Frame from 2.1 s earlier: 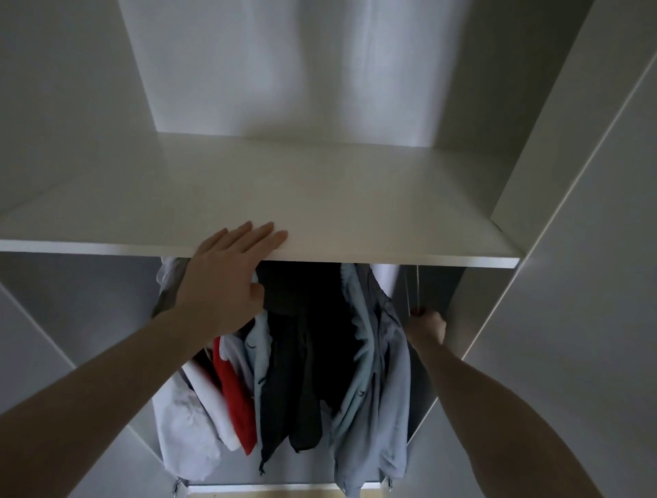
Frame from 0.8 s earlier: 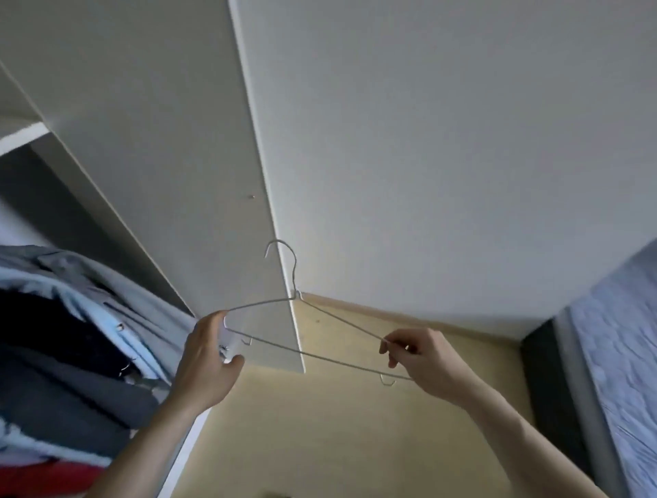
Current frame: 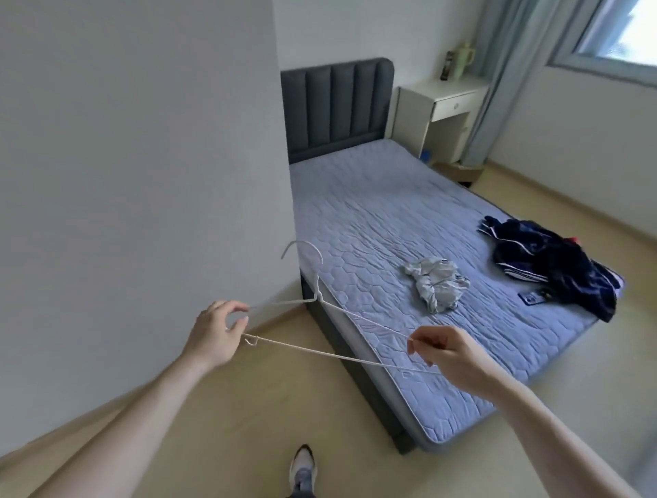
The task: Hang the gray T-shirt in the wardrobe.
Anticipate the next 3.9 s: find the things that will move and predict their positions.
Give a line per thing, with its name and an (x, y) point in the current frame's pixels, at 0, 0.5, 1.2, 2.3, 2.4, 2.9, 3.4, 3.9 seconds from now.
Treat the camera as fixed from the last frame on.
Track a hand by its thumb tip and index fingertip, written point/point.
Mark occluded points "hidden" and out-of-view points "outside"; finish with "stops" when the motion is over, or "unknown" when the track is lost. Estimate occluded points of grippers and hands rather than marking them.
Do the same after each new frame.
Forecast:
white wire hanger: (320, 323) (420, 275) (504, 266) (515, 235) (511, 221) (457, 224) (498, 122) (511, 102)
light gray T-shirt: (437, 282) (437, 282) (437, 282) (474, 237) (476, 229) (426, 234) (425, 228) (466, 230)
left hand: (243, 323)/(247, 315) (368, 258)/(368, 261) (437, 284)/(435, 283) (479, 199)/(480, 194) (491, 182)/(494, 177) (472, 125)/(486, 118) (346, 167)/(344, 160) (491, 227)/(475, 211)
right hand: (415, 346)/(413, 358) (453, 282)/(454, 293) (525, 286)/(522, 291) (519, 253)/(528, 256) (508, 247)/(516, 245) (448, 232)/(455, 233) (475, 161)/(500, 160) (494, 141)/(527, 141)

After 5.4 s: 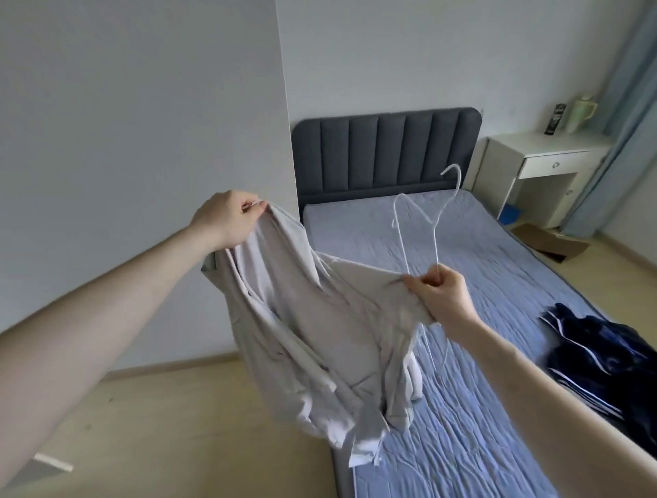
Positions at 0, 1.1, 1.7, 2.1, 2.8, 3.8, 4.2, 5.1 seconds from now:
white wire hanger: (423, 246) (516, 164) (534, 239) (547, 211) (537, 380) (477, 386) (478, 405) (506, 415)
light gray T-shirt: (323, 334) (372, 326) (372, 336) (411, 283) (437, 379) (413, 409) (419, 425) (431, 426)
left hand: (261, 200)/(238, 217) (311, 284)/(289, 288) (259, 284)/(252, 288) (323, 165)/(325, 171) (387, 424)/(375, 428) (404, 355)/(401, 345) (379, 406)/(385, 406) (431, 366)/(436, 367)
right hand: (403, 278)/(434, 287) (475, 187)/(502, 198) (515, 243)/(531, 253) (536, 222)/(552, 227) (538, 403)/(549, 407) (483, 408)/(479, 407) (478, 432)/(476, 432) (511, 453)/(511, 448)

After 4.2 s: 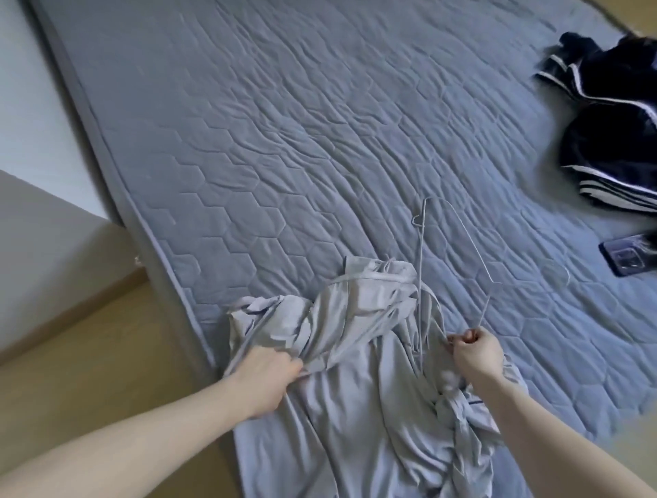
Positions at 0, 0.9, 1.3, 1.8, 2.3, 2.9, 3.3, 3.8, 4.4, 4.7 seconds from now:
white wire hanger: (457, 293) (509, 297) (538, 297) (596, 363) (527, 496) (490, 428) (454, 377) (407, 357) hidden hidden
light gray T-shirt: (359, 385) (381, 388) (380, 384) (374, 433) outside outside (388, 472) (358, 443) hidden hidden
left hand: (274, 387)/(286, 378) (361, 261)/(370, 259) (339, 241)/(321, 243) (287, 259)/(288, 280) (344, 264)/(349, 287) (372, 364)/(396, 355) (394, 295)/(368, 287) (345, 289)/(312, 270) unknown
right hand: (462, 341)/(460, 345) (527, 364)/(529, 359) (564, 346)/(559, 345) outside/(655, 454) outside (547, 489)/outside (568, 438)/(533, 418) (467, 425)/(460, 425) unknown

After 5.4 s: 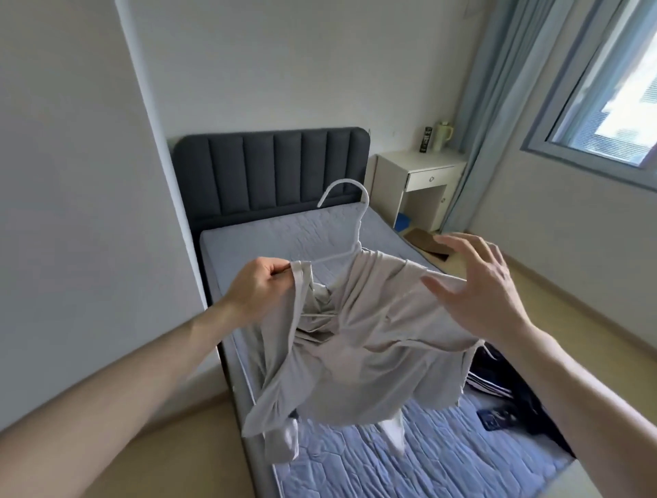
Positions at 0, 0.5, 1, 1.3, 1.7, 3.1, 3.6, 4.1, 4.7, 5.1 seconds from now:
white wire hanger: (349, 277) (318, 265) (233, 293) (48, 396) hidden hidden hidden hidden hidden hidden
light gray T-shirt: (359, 344) (331, 332) (277, 353) (160, 431) outside hidden hidden hidden hidden hidden
left hand: (303, 268)/(270, 285) (306, 245)/(295, 260) (223, 289)/(232, 295) (7, 386)/(12, 367) unknown
right hand: (425, 279)/(433, 246) (360, 272)/(369, 284) (288, 299)/(308, 306) (153, 369)/(170, 385) outside unknown

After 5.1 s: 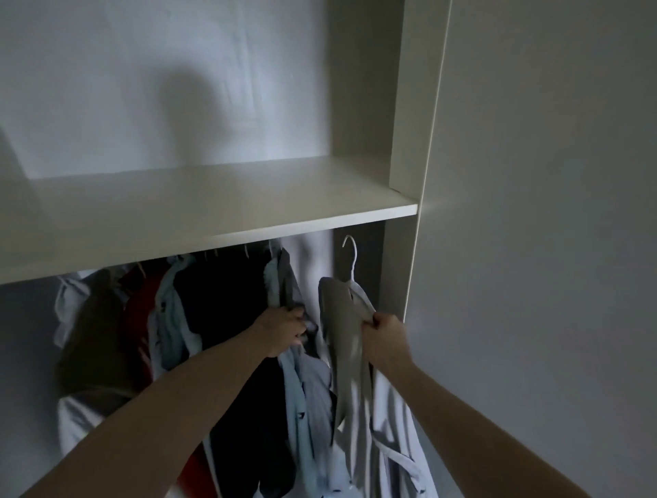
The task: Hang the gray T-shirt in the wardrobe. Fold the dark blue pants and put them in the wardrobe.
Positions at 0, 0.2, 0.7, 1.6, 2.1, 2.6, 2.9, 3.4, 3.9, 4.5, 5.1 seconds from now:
white wire hanger: (352, 293) (330, 268) (309, 256) (324, 270) hidden hidden hidden hidden hidden hidden hidden
light gray T-shirt: (370, 395) (352, 367) (328, 328) (336, 344) (339, 342) (339, 342) (339, 342) (339, 342) hidden hidden hidden
left hand: (293, 338)/(293, 333) (295, 337)/(293, 332) (306, 333)/(303, 322) (278, 312)/(289, 301) (266, 332)/(281, 317) (309, 384)/(332, 370) (372, 421)/(399, 405) outside unknown
right hand: (373, 329)/(373, 338) (348, 293)/(341, 300) (325, 278)/(325, 278) (331, 298)/(332, 289) (343, 334)/(344, 314) (426, 442)/(416, 394) outside/(526, 480) outside unknown

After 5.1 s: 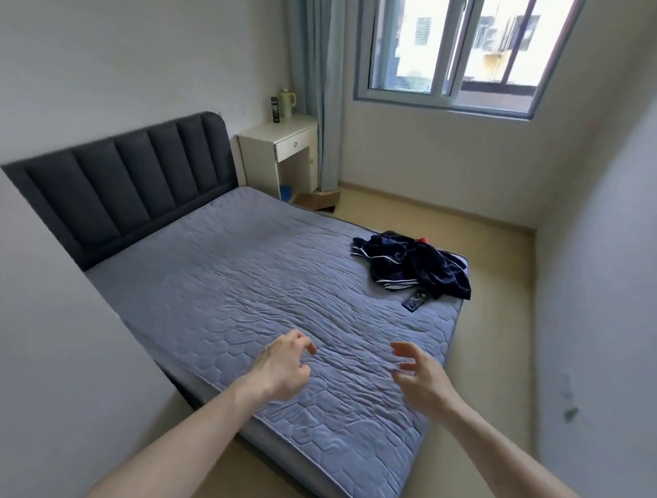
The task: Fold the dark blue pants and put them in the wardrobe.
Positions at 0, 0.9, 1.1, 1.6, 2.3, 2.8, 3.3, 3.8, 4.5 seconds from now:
dark blue pants with white trim: (419, 264) (419, 264) (419, 264) (419, 264) (421, 269) (420, 281) (418, 262) (398, 276) (383, 272)
left hand: (304, 362)/(316, 353) (451, 268)/(454, 266) (450, 261)/(453, 259) (440, 245)/(441, 243) (429, 246)/(429, 244) (418, 271)/(418, 269) (439, 240)/(412, 227) (405, 220)/(413, 224) (431, 230)/(411, 228)
right hand: (394, 371)/(389, 346) (517, 273)/(509, 260) (509, 261)/(501, 251) (497, 243)/(487, 235) (453, 240)/(449, 236) (434, 252)/(435, 255) (426, 192)/(432, 197) (421, 201)/(419, 203) (406, 197)/(418, 195)

